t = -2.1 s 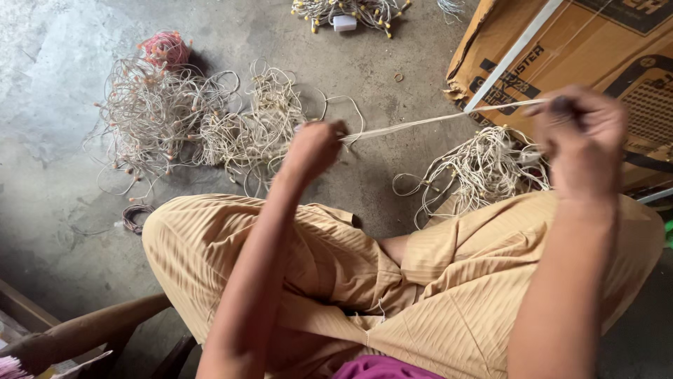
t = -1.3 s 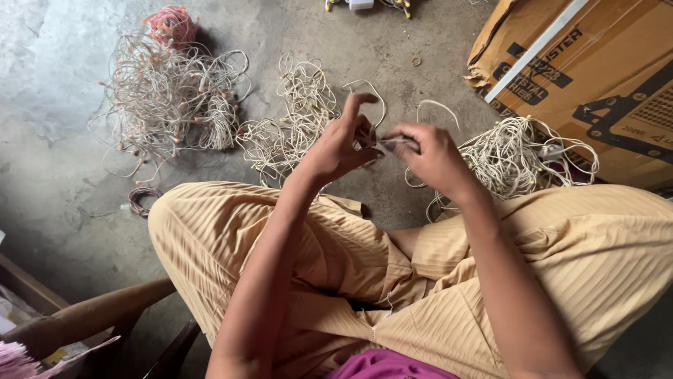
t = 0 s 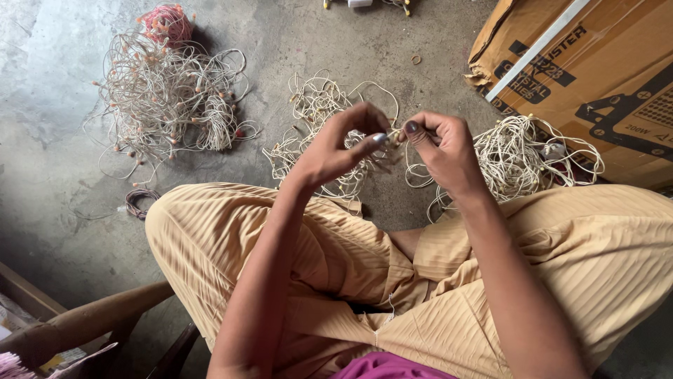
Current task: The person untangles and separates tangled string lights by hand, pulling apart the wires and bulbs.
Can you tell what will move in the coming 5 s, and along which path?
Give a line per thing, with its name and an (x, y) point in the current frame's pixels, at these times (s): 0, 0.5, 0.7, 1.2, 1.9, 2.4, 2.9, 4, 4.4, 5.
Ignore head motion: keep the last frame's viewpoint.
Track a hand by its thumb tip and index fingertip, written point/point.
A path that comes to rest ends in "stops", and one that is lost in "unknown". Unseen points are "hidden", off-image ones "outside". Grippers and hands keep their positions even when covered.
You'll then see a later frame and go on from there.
tangled cream string lights: (324, 132) (321, 127) (334, 124) (362, 133) (364, 130) (369, 144) (356, 41) outside (352, 109) (324, 121)
left hand: (389, 144)/(389, 140) (389, 137)/(396, 120) (375, 127)/(381, 120) (325, 109)/(333, 111) (341, 105)/(349, 112) (340, 155)/(327, 129) (175, 61)/(176, 59) (215, 12)/outside (304, 90)/(297, 67) (424, 131)/(421, 95)
right hand: (405, 127)/(403, 141) (420, 112)/(414, 121) (430, 107)/(422, 117) (438, 101)/(434, 115) (434, 103)/(431, 116) (453, 102)/(445, 116) outside outside (629, 22)/(631, 33) (471, 53)/(472, 60)

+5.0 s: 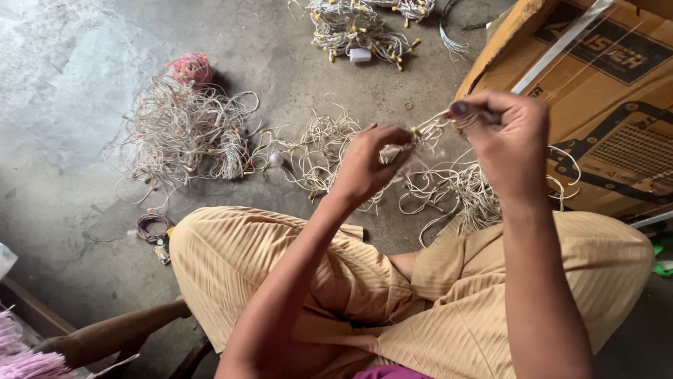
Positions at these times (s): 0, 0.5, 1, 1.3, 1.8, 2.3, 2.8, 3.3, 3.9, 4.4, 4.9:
tangled cream string lights: (336, 153) (365, 155) (352, 148) (346, 149) (342, 150) (342, 148) (338, 149) (331, 149) (342, 153) (335, 151) (357, 156)
left hand: (419, 163)/(415, 134) (340, 121)/(350, 121) (411, 158)/(407, 124) (414, 147)/(414, 141) (412, 151)/(413, 140) (399, 141)/(413, 137) (413, 153)/(415, 149) (410, 149)/(419, 143) (386, 142)/(386, 159) (410, 157)/(390, 145) (368, 136)/(367, 135)
right hand: (454, 104)/(455, 109) (491, 113)/(487, 121) (489, 120)/(480, 132) (489, 122)/(481, 134) (490, 120)/(483, 136) (490, 120)/(483, 134) (477, 125)/(478, 148) (474, 126)/(455, 135) (496, 122)/(478, 130) (477, 126)/(452, 114) (468, 131)/(449, 126)

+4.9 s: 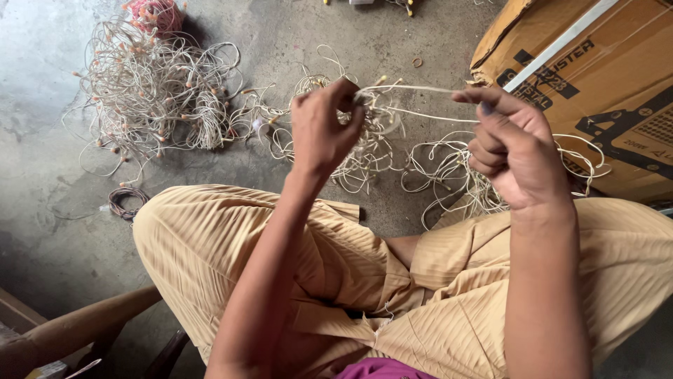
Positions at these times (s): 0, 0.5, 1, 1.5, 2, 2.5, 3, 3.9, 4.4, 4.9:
tangled cream string lights: (347, 132) (323, 124) (323, 127) (353, 118) (350, 132) (356, 110) (313, 79) (313, 85) (309, 86) (307, 106)
left hand: (361, 106)/(360, 104) (425, 162)/(422, 61) (392, 153)/(396, 119) (322, 131)/(338, 90) (329, 169)/(321, 74) (353, 112)/(347, 89) (287, 44)/(290, 29) (287, 62)/(296, 30) (289, 75)/(289, 50) (382, 115)/(381, 86)
right hand: (482, 107)/(459, 98) (470, 153)/(463, 156) (622, 100)/(604, 116) (669, 116)/(645, 124) outside outside (456, 136)/(447, 123) (368, 145)/(402, 78) (444, 98)/(423, 124) (445, 53)/(429, 82)

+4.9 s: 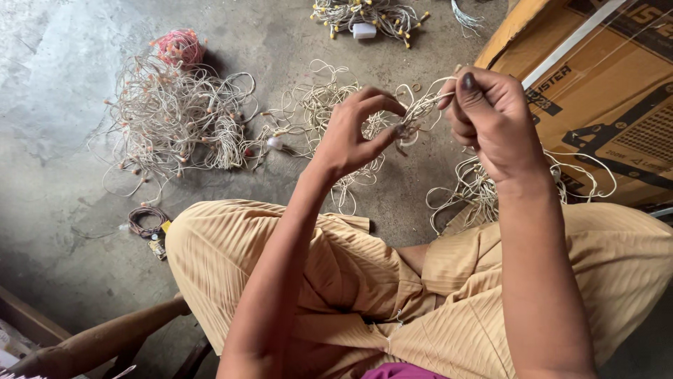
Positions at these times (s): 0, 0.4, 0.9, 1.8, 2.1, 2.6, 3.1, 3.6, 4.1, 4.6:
tangled cream string lights: (336, 126) (344, 135) (353, 134) (350, 124) (358, 119) (370, 124) (361, 116) (351, 113) (354, 115) (353, 130)
left hand: (402, 133)/(400, 108) (386, 114)/(388, 113) (387, 115)/(383, 105) (322, 69)/(322, 69) (271, 66)/(272, 64) (342, 104)/(336, 77) (319, 97)/(318, 83) (271, 82)/(272, 62) (271, 91)/(278, 75) (391, 123)/(397, 98)
right hand: (464, 79)/(448, 103) (489, 70)/(477, 98) (386, 118)/(389, 110) (450, 92)/(450, 93) (481, 93)/(484, 86) (478, 84)/(484, 83) (511, 87)/(512, 86) (515, 85)/(507, 93) (501, 84)/(496, 85) (463, 90)/(457, 82)

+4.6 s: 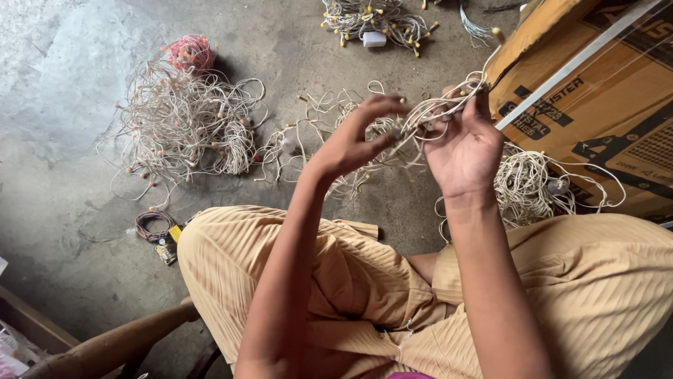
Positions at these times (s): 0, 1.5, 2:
tangled cream string lights: (363, 137) (351, 132) (347, 131)
left hand: (401, 131)/(407, 106) (271, 73)/(278, 72) (244, 76)/(251, 79)
right hand: (473, 100)/(468, 92) (460, 103)/(467, 101) (500, 95)/(494, 99)

